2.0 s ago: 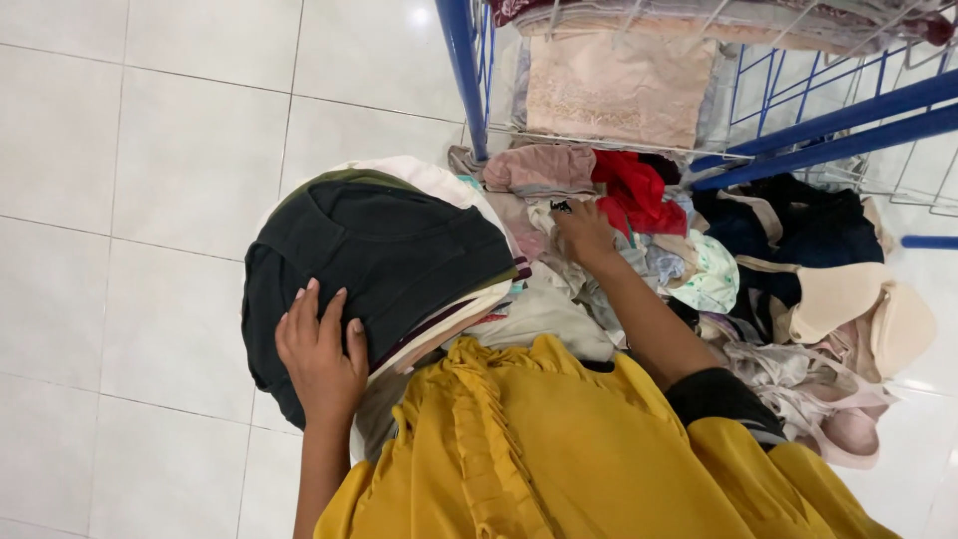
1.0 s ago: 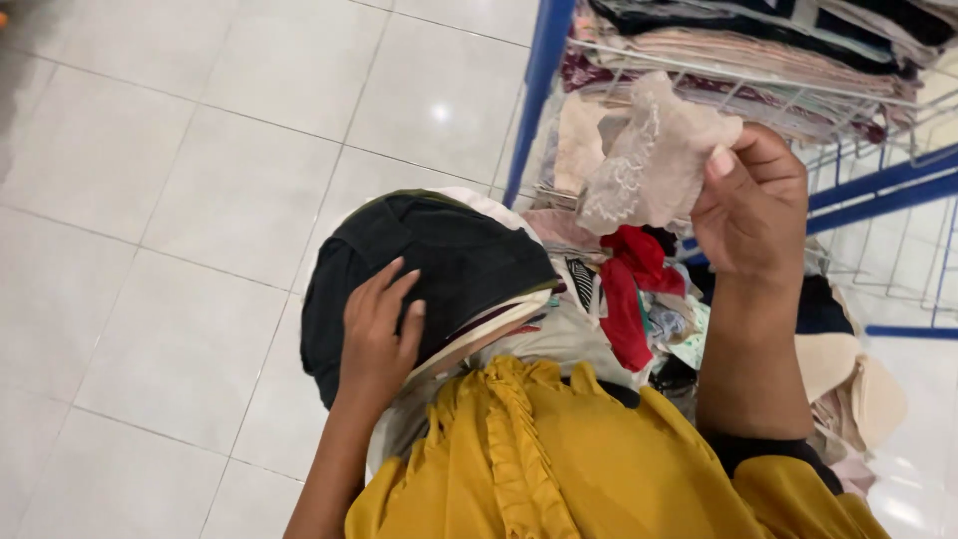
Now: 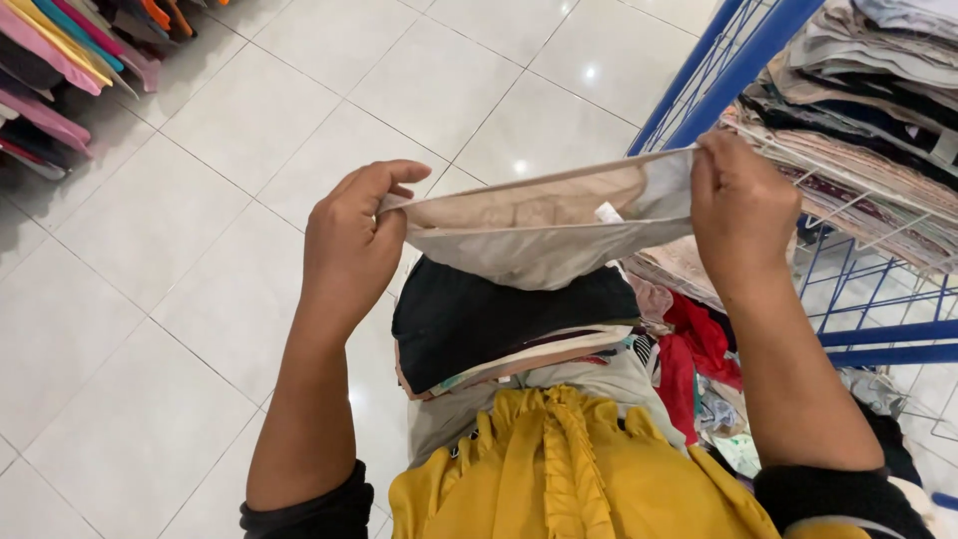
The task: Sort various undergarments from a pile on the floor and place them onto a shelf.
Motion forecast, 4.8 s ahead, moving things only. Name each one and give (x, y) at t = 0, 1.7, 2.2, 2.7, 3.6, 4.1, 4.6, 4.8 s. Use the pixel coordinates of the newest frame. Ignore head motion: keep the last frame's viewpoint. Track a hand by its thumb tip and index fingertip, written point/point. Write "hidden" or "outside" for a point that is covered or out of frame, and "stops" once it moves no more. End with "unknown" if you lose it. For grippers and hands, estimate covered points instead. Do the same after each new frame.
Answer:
beige lace panties: (542, 228) (501, 280) (518, 295) (655, 283) (864, 218) (577, 271) (510, 195) (499, 186)
stack of folded underwear: (512, 326) (512, 302) (534, 310) (664, 333) (856, 287) (619, 291) (585, 221) (586, 185)
left hand: (387, 207)/(422, 167) (421, 336)/(414, 334) unknown
right hand: (703, 149)/(716, 135) (620, 313)/(630, 293) (628, 341)/(613, 330) (854, 402)/(800, 365) outside (750, 239)/(743, 230) (671, 135)/(676, 116) (673, 73)/(676, 70)

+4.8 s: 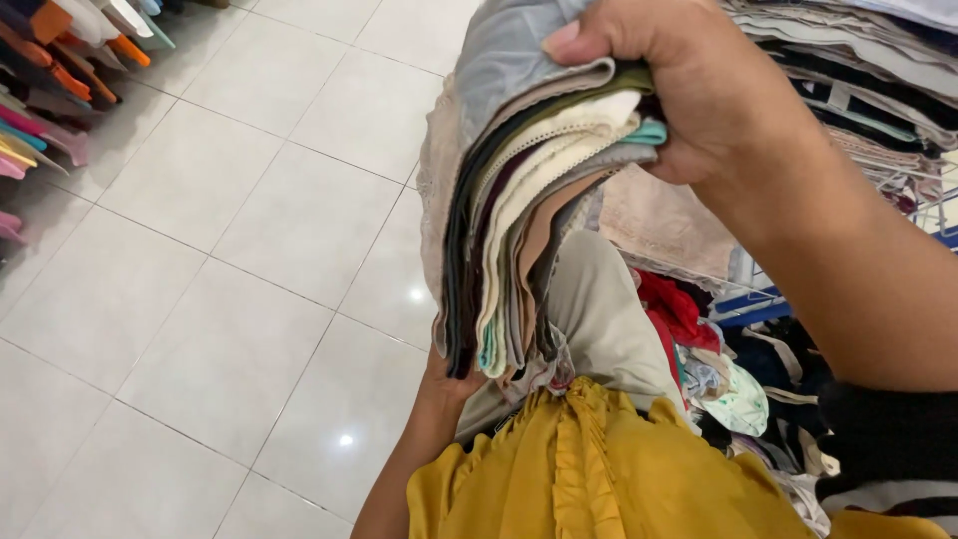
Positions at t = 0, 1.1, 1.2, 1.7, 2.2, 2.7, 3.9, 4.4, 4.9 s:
beige lace panties: (443, 187) outside outside outside outside outside outside hidden hidden
stack of folded underwear: (527, 172) outside outside (837, 40) (835, 40) (840, 56) (840, 56) hidden hidden
left hand: (487, 370)/(467, 316) (666, 33)/(697, 60) outside outside (637, 13)/(664, 2) (766, 29)/outside (707, 161)/(762, 87) (520, 305)/(508, 268) (485, 423)/(462, 400)
right hand: (575, 42)/(578, 39) outside outside outside/(956, 104) outside outside outside (631, 310)/(642, 284) (505, 410)/(503, 387)

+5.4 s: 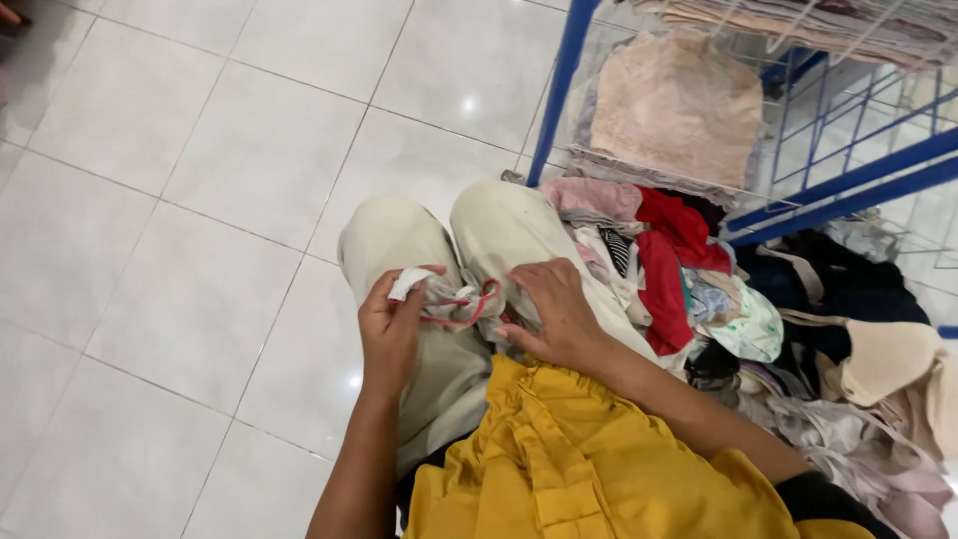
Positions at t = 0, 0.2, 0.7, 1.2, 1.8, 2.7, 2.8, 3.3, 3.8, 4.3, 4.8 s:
white panties with red trim: (454, 302) (459, 300) (456, 270) (422, 267) (470, 284) (457, 236) (468, 242) (421, 162) (466, 246) (458, 251) (458, 251)
left hand: (423, 286)/(431, 271) (428, 276)/(439, 270) (316, 289)/(326, 259) (274, 294)/(248, 252) (462, 298)/(418, 268) (429, 317)/(395, 276) (390, 311)/(363, 266) (296, 257)/(308, 199) (370, 323)/(363, 282) (406, 343)/(381, 307) (426, 326)/(413, 301)
right hand: (501, 328)/(513, 276) (495, 330)/(496, 274) (555, 231)/(560, 224) (528, 232)/(532, 221) (420, 235)/(400, 217) (444, 126)/(437, 115) (492, 85)/(487, 79) (573, 147)/(559, 137) (584, 251)/(576, 239) (655, 246)/(653, 236) (678, 257)/(699, 245)

